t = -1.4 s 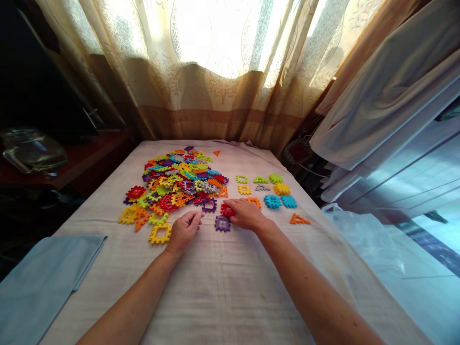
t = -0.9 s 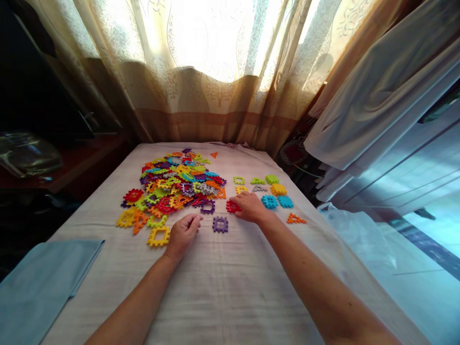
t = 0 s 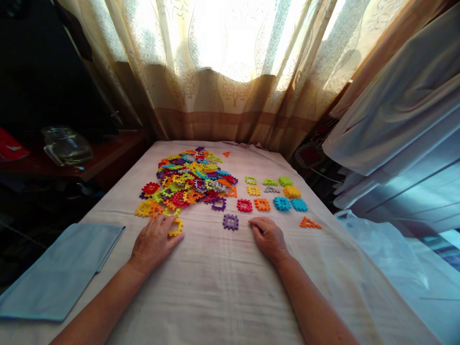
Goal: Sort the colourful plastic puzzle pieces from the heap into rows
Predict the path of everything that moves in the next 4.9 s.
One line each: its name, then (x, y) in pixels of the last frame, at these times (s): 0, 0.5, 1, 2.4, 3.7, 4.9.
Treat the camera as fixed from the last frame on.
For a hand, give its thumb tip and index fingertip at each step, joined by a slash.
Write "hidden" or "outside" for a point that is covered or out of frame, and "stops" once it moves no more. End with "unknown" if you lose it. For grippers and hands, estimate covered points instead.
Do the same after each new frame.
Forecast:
yellow square frame piece: (175, 227) (208, 220) (220, 225) (263, 223) (265, 223) (273, 225)
yellow square frame piece: hidden hidden hidden (215, 222) (266, 221) (273, 224)
left hand: (180, 231)/(175, 219) (206, 229)/(211, 216) (210, 235)/(213, 220) (209, 223)/(209, 223) (233, 222)/(233, 232) (201, 206)/(201, 205)
right hand: (255, 226)/(248, 224) (255, 226)/(248, 224) (253, 226)/(246, 222) (270, 228)/(262, 218) (264, 230)/(264, 217) (240, 230)/(237, 233)

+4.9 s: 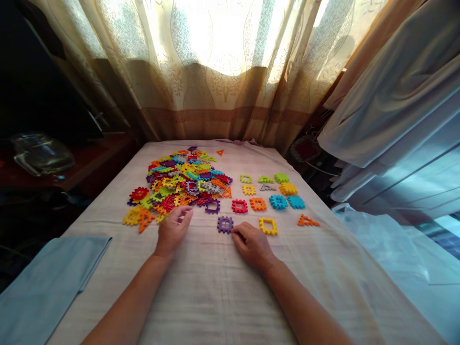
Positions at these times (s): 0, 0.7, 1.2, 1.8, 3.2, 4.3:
yellow window square piece: hidden hidden (212, 226) (227, 239) (269, 222) (274, 224)
red square frame piece: (168, 203) (167, 220) (166, 234) stops
left hand: (191, 211)/(192, 210) (180, 210)/(179, 205) (203, 226)/(204, 221) (216, 238)/(222, 232) (204, 226)/(210, 216) (198, 222)/(203, 215)
right hand: (235, 234)/(231, 237) (235, 234)/(231, 236) (231, 233)/(227, 222) (226, 246)/(221, 234) (273, 231)/(263, 215) (249, 231)/(239, 223)

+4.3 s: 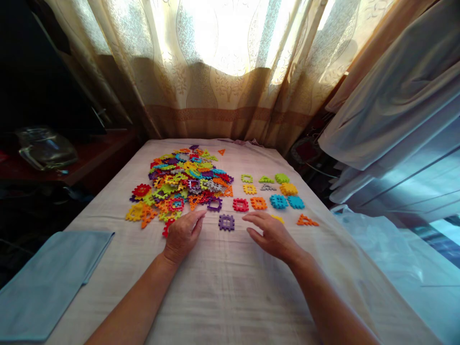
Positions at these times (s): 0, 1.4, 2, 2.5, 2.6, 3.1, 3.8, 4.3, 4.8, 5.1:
solid yellow square piece: (136, 212) (139, 205) (213, 228) (214, 235) (213, 235) (211, 235) (285, 190) (289, 187) stops
yellow arched frame piece: hidden hidden (210, 233) (211, 245) (211, 246) (196, 239) (205, 225) (208, 219) stops
left hand: (200, 219)/(205, 212) (140, 207)/(136, 206) (202, 229)/(211, 222) (202, 242)/(207, 234) (204, 249)/(208, 235) (195, 248)/(197, 231) (202, 234)/(203, 225) (207, 226)/(204, 217) stops
right hand: (250, 229)/(240, 220) (237, 233)/(230, 235) (238, 232)/(231, 227) (222, 246)/(219, 227) (220, 245)/(218, 224) (219, 248)/(215, 228) (287, 197)/(288, 188) (297, 190)/(296, 179) (280, 186)/(291, 182) (281, 187)/(292, 182)

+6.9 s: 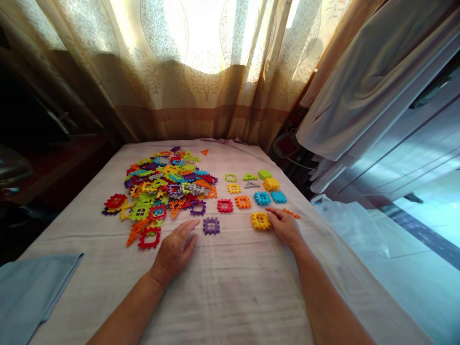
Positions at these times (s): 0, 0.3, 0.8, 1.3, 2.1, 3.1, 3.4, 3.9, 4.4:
purple square puzzle piece: hidden hidden hidden hidden hidden (158, 219) (196, 226) (208, 227) (211, 225)
lime green window square piece: (140, 211) (140, 211) (140, 211) (148, 216) (161, 225) stops
left hand: (194, 236)/(199, 222) (195, 238)/(202, 229) (181, 241)/(190, 236) (151, 230)/(148, 221) (160, 234)/(159, 228) (155, 223)/(155, 218) (197, 228)/(197, 224) (208, 238)/(205, 222) (211, 236)/(205, 219)
right hand: (268, 213)/(264, 210) (269, 212)/(265, 212) (277, 209)/(272, 209) (210, 240)/(205, 243) (210, 241)/(205, 244) (210, 239)/(205, 242) (217, 235)/(213, 239) (221, 233)/(217, 226) (223, 232)/(217, 222)

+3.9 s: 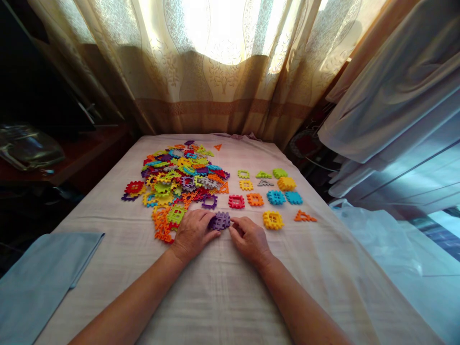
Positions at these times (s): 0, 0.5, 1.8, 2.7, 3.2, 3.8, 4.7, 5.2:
purple window square piece: (223, 221) (222, 221) (230, 223) (247, 221) hidden hidden hidden hidden
purple square puzzle piece: (218, 220) (222, 218) (230, 221) (247, 218) (250, 218) (250, 218) hidden hidden
purple square frame piece: (209, 201) (209, 201) (209, 201) (209, 201) (209, 201) (214, 219) (248, 216) (247, 217)
left hand: (218, 231)/(216, 215) (221, 230)/(216, 213) (224, 231)/(223, 218) (206, 232)/(211, 224) (163, 216)/(167, 211) (156, 212)/(160, 207) stops
right hand: (232, 227)/(228, 220) (233, 227)/(228, 216) (237, 228)/(238, 211) (248, 228)/(241, 211) (219, 219)/(213, 207) (214, 219)/(214, 208) (251, 221)/(244, 202) (248, 220)/(239, 204)

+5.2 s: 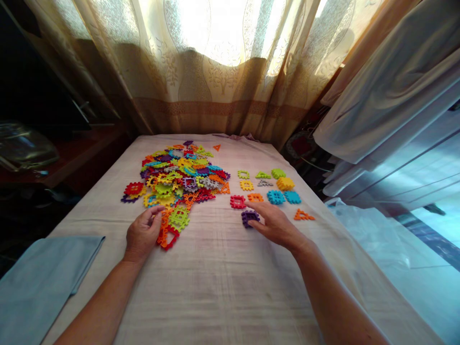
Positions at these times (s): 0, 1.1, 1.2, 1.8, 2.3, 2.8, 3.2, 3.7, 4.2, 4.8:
purple square puzzle piece: hidden (186, 187) (184, 190) (249, 215) stops
red triangle puzzle piece: (205, 196) (205, 196) (205, 196) (205, 196) (205, 196) (205, 196) (205, 196) (205, 196) (201, 214) (213, 214)
orange triangle puzzle piece: (163, 235) (171, 242) stops
right hand: (252, 220)/(242, 205) (187, 196)/(186, 194) (185, 201)/(183, 198) (251, 214)/(247, 213) (256, 222)/(253, 222) (251, 225)/(244, 209) (251, 223)/(243, 208) (216, 205)/(210, 196) (209, 217)/(209, 217) (221, 223)/(211, 208)

